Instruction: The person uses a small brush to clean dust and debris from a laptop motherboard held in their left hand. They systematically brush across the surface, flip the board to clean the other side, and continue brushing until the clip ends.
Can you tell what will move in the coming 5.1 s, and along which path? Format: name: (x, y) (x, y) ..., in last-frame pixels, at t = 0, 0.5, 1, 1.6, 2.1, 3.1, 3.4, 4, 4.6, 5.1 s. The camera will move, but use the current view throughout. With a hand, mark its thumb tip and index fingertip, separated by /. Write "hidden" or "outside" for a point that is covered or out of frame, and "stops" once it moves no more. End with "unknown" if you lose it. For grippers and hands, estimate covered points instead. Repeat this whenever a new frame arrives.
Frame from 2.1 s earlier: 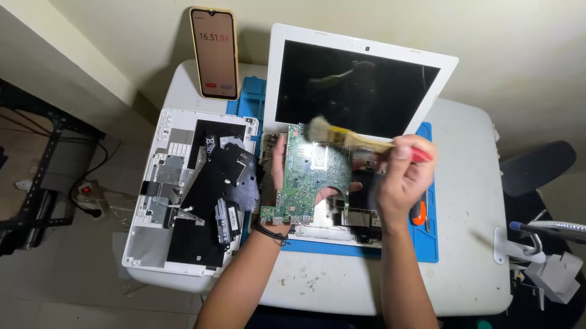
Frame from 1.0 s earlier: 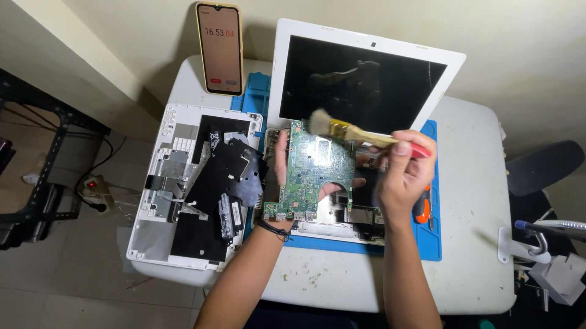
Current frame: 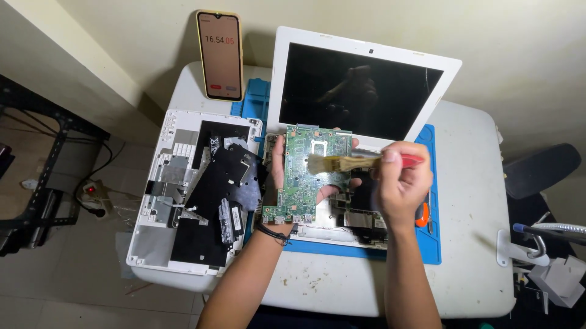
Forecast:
wooden brush with red tip: (364, 163) (406, 163) (406, 147) (375, 152) (406, 143) (414, 141) (426, 148) (426, 153) (415, 151) (406, 158)
left hand: (274, 133)/(337, 123) (277, 139)/(332, 126) (280, 136)/(341, 131) (282, 130)/(352, 139) (288, 133)/(349, 136) (294, 134)/(353, 139) (293, 134)/(351, 137) (284, 133)/(343, 130) (283, 135)/(340, 128) (305, 153)/(343, 120)
right hand: (393, 148)/(387, 150) (449, 151)/(436, 153) (447, 144)/(437, 145) (419, 136)/(404, 140) (452, 142)/(439, 136) (466, 147)/(449, 141) (477, 145)/(462, 142) (471, 147)/(455, 148) (459, 148)/(445, 147) (453, 146)/(438, 147)

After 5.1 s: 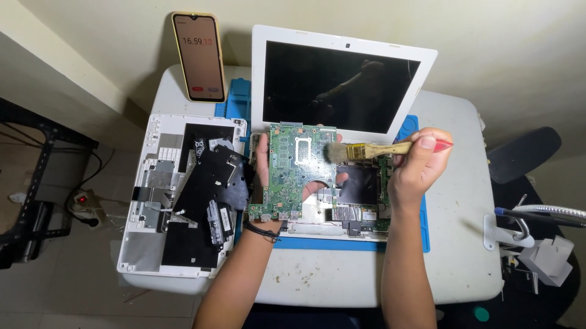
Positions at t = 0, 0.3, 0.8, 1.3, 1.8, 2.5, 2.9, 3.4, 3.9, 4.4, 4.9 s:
green laptop motherboard: (298, 168) (297, 167) (297, 168) (296, 167) (301, 170) (307, 171) (307, 176) (294, 165) stops
wooden brush with red tip: (387, 150) (382, 148) (380, 147) (385, 159) (385, 159) (383, 140) (363, 132) (387, 154) (376, 162) (367, 166) (369, 167)
left hand: (284, 151)/(323, 116) (259, 132)/(319, 120) (259, 133)/(317, 122) (257, 133)/(316, 120) (271, 135)/(324, 127) (272, 131)/(330, 126) (270, 133)/(343, 138) (258, 133)/(321, 127) (256, 125)/(313, 121) (260, 133)/(316, 134) (255, 131)/(313, 132)
right hand: (431, 136)/(418, 137) (425, 137)/(411, 137) (418, 137)/(406, 138) (427, 138)/(416, 141) (417, 137)/(408, 143) (410, 128)/(403, 130) (401, 127)/(393, 127) (432, 136)/(418, 137) (397, 144)/(393, 152) (392, 150)/(384, 156) (396, 150)/(386, 157)

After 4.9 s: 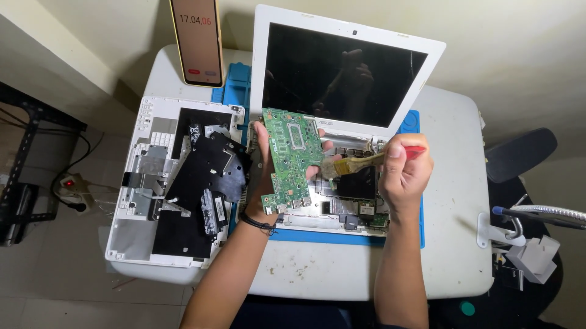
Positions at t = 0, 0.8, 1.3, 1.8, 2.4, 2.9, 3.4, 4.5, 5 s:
green laptop motherboard: (290, 156) (291, 154) (305, 156) (301, 155) (304, 156) (306, 159) (304, 155) (301, 156) (297, 154)
wooden brush with red tip: (372, 161) (382, 167) (390, 158) (344, 169) (293, 182) (310, 177) (306, 181) (328, 160) (331, 178)
left hand: (254, 119)/(315, 123) (250, 111)/(325, 114) (269, 119)/(335, 116) (299, 116)/(340, 127) (279, 158)/(279, 123) (271, 123)/(305, 117) (271, 118)/(309, 118) (275, 120)/(322, 136) (275, 130)/(322, 117)
right hand: (401, 144)/(390, 152) (423, 137)/(408, 146) (437, 136)/(422, 140) (375, 148)/(366, 151) (317, 167)/(313, 167) (340, 160)/(334, 165) (325, 170)/(322, 173) (355, 151)/(349, 150) (349, 161)/(343, 167)

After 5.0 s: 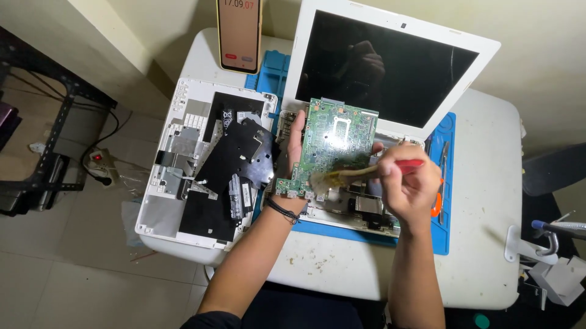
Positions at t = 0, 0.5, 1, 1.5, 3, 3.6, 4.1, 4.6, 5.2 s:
wooden brush with red tip: (364, 174) (371, 179) (384, 146) (372, 123) (387, 120) (435, 128) (428, 139) stops
left hand: (313, 121)/(361, 111) (323, 113)/(361, 113) (321, 100)/(353, 117) (312, 118)/(338, 136) (316, 112)/(348, 127) (311, 122)/(362, 120) (312, 116)/(362, 119) (304, 112)/(364, 118) (315, 109)/(365, 108)
right hand: (386, 159)/(378, 164) (396, 161)/(386, 167) (428, 136)/(413, 135) (406, 118)/(397, 117) (430, 110)/(421, 116) (489, 132)/(480, 134) (483, 123)/(467, 128) (476, 131)/(464, 134) (479, 129)/(463, 134)

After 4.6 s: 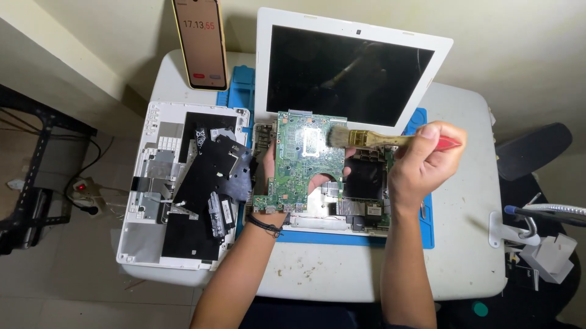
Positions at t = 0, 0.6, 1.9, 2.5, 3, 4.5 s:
green laptop motherboard: (305, 159) (302, 158) (297, 157) (289, 155) (333, 135) (316, 163)
wooden brush with red tip: (390, 141) (393, 137) (380, 165) (360, 160) (401, 138) (392, 149)
left hand: (273, 125)/(333, 124) (278, 123)/(328, 116) (280, 121)/(322, 113) (272, 125)/(315, 121) (299, 122)/(294, 127) (271, 124)/(309, 114)
right hand: (435, 128)/(425, 132) (439, 126)/(426, 131) (409, 136)/(400, 148) (389, 135)/(383, 143) (444, 126)/(424, 128) (395, 152)/(391, 151)

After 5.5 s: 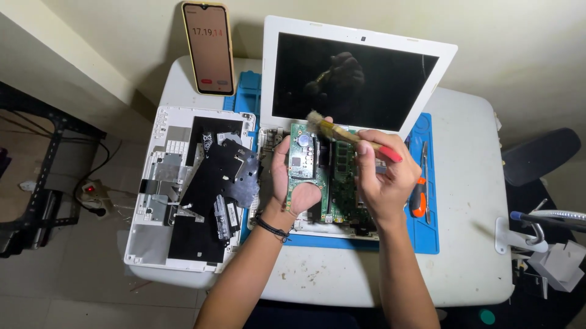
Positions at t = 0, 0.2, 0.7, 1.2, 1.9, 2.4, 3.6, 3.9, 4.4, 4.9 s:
wooden brush with red tip: (353, 138) (349, 135) (367, 135) (340, 139) (331, 177) (321, 183) (354, 151) (356, 155) (363, 142) (352, 155)
left hand: (291, 133)/(325, 118) (292, 136)/(320, 128) (288, 133)/(332, 125) (291, 131)/(328, 117) (280, 130)/(323, 116) (283, 129)/(327, 121) (281, 128)/(327, 117) (286, 126)/(326, 115) (279, 124)/(328, 116) (284, 128)/(328, 117)
right hand: (365, 139)/(362, 134) (356, 147)/(355, 137) (390, 139)/(381, 135) (353, 150)/(349, 143) (349, 172)/(341, 169) (332, 179)/(326, 174) (378, 150)/(372, 148) (377, 150)/(370, 150) (385, 146)/(380, 142) (370, 143)/(365, 145)

